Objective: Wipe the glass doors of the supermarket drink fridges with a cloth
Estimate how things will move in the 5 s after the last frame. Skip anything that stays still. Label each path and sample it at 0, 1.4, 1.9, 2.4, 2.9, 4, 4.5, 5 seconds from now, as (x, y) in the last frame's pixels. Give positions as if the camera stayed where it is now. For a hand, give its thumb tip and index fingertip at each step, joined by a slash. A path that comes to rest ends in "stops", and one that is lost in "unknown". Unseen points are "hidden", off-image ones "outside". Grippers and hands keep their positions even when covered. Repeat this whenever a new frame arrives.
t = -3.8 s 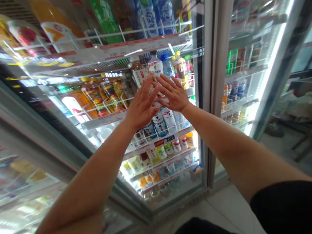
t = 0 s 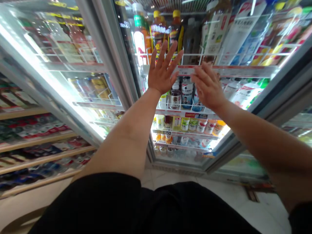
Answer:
small beige patterned cloth: (201, 83) (208, 19) (203, 20) (198, 20) (193, 21) (218, 46) (209, 56) (190, 89)
left hand: (178, 74)/(186, 51) (178, 75)/(185, 51) (180, 81)/(186, 49) (178, 74)/(185, 51) stops
right hand: (196, 89)/(188, 81) (206, 25)/(202, 12) unknown

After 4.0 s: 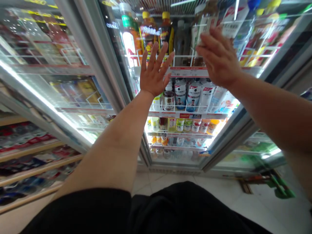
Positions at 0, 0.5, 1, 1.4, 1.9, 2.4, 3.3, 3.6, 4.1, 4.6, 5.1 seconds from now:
small beige patterned cloth: (207, 47) (199, 57) (183, 90) (183, 79) (181, 60) (187, 9) outside outside (167, 51) (177, 73) (191, 41)
left hand: (171, 75)/(175, 54) (170, 75)/(174, 53) (171, 75)/(174, 54) (172, 74)/(175, 54) (171, 76)/(175, 53) (170, 74)/(168, 48) (165, 71)/(160, 45) (166, 71)/(160, 44) (171, 80)/(175, 64) (174, 79)/(172, 73) (193, 55)/(209, 39)
right hand: (206, 51)/(198, 40) (196, 73)/(187, 62) (186, 104)/(174, 101) (182, 94)/(171, 90) (182, 64)/(172, 58) (191, 22)/outside outside outside (168, 70)/(164, 21) (212, 71)/(212, 51) (219, 66)/(221, 42)

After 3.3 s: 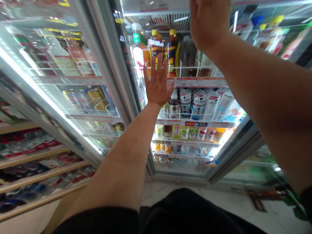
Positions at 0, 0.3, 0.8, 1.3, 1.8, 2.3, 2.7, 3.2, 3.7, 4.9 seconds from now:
small beige patterned cloth: (195, 12) (195, 6) (178, 64) (185, 84) (200, 56) (211, 13) (205, 26) (197, 53) (201, 109) (201, 79)
left hand: (173, 82)/(170, 59) (174, 82)/(170, 58) (179, 90)/(183, 76) (182, 89)/(180, 84) (202, 67)/(217, 53) (207, 30)/(214, 1) (204, 46)/(213, 21) (195, 69)/(203, 56) (197, 110)/(208, 110) (198, 85)/(212, 81)
right hand: outside (197, 18)/outside (178, 82)/(176, 39) (221, 82)/(219, 63) (228, 77)/(229, 55) (228, 77)/(230, 55) (228, 78)/(231, 55) (228, 78)/(230, 55) stops

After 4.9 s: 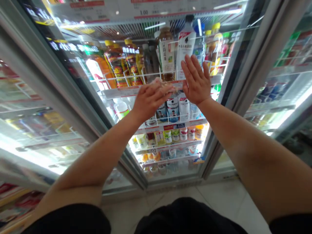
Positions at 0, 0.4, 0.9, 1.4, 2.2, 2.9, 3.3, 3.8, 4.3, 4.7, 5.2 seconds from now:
small beige patterned cloth: (160, 86) (157, 62) (163, 46) (156, 28) (179, 70) (185, 78) (183, 80) (163, 64) (156, 17) (157, 9) hidden
left hand: (159, 92)/(171, 87) (162, 69)/(171, 63) (171, 58)/(177, 52) (166, 46)/(171, 33) (177, 85)/(193, 60) (173, 93)/(187, 80) (147, 83)/(150, 62) (147, 86)/(146, 63) stops
right hand: (185, 81)/(180, 62) (185, 81)/(180, 63) (185, 81)/(180, 63) (185, 81)/(180, 63) (179, 86)/(181, 62) (183, 88)/(184, 63) (182, 87)/(183, 65) (168, 74)/(157, 57) (156, 25)/outside outside unknown

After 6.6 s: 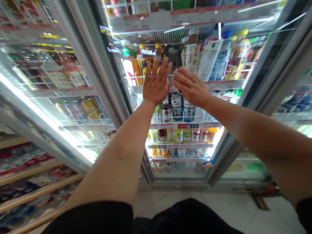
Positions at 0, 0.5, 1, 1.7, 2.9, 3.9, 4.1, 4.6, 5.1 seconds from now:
small beige patterned cloth: (179, 79) (190, 83) (195, 80) (181, 93) (201, 68) (186, 60) (179, 66) (181, 67) (196, 84)
left hand: (171, 82)/(174, 62) (169, 81)/(170, 64) (170, 83)/(169, 64) (167, 81)/(167, 64) (168, 82)/(169, 64) (170, 84)/(167, 63) (174, 91)/(176, 75) (172, 90)/(176, 79) (193, 89)/(199, 82)
right hand: (180, 88)/(169, 79) (190, 95)/(182, 86) (192, 94)/(187, 83) (179, 105)/(171, 99) (196, 83)/(189, 75) (182, 71)/(177, 52) (180, 74)/(176, 44) (208, 86)/(206, 69) (208, 84)/(203, 69)

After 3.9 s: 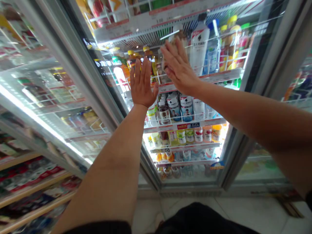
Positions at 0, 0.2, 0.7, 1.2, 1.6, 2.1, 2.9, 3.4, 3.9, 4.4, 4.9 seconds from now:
small beige patterned cloth: (170, 55) (162, 62) (167, 64) (185, 79) (186, 79) (178, 75) (187, 71) (177, 49) (166, 41) (164, 34) (166, 46)
left hand: (158, 83)/(152, 63) (164, 90)/(164, 73) (162, 89)/(164, 77) (183, 85)/(188, 77) (187, 89)/(192, 75) (181, 83)/(189, 76) (193, 88)/(194, 66) (189, 68)/(187, 42) (183, 59)/(177, 34) (177, 46)/(170, 35) (180, 64)/(176, 41)
right hand: (167, 67)/(159, 49) (165, 71)/(154, 40) (199, 79)/(193, 62) (200, 78)/(191, 62) (200, 79)/(191, 62) (200, 79)/(191, 62) (200, 79)/(190, 62) (202, 77)/(193, 58) (206, 73)/(199, 53) (208, 75)/(199, 54) (207, 72)/(200, 53)

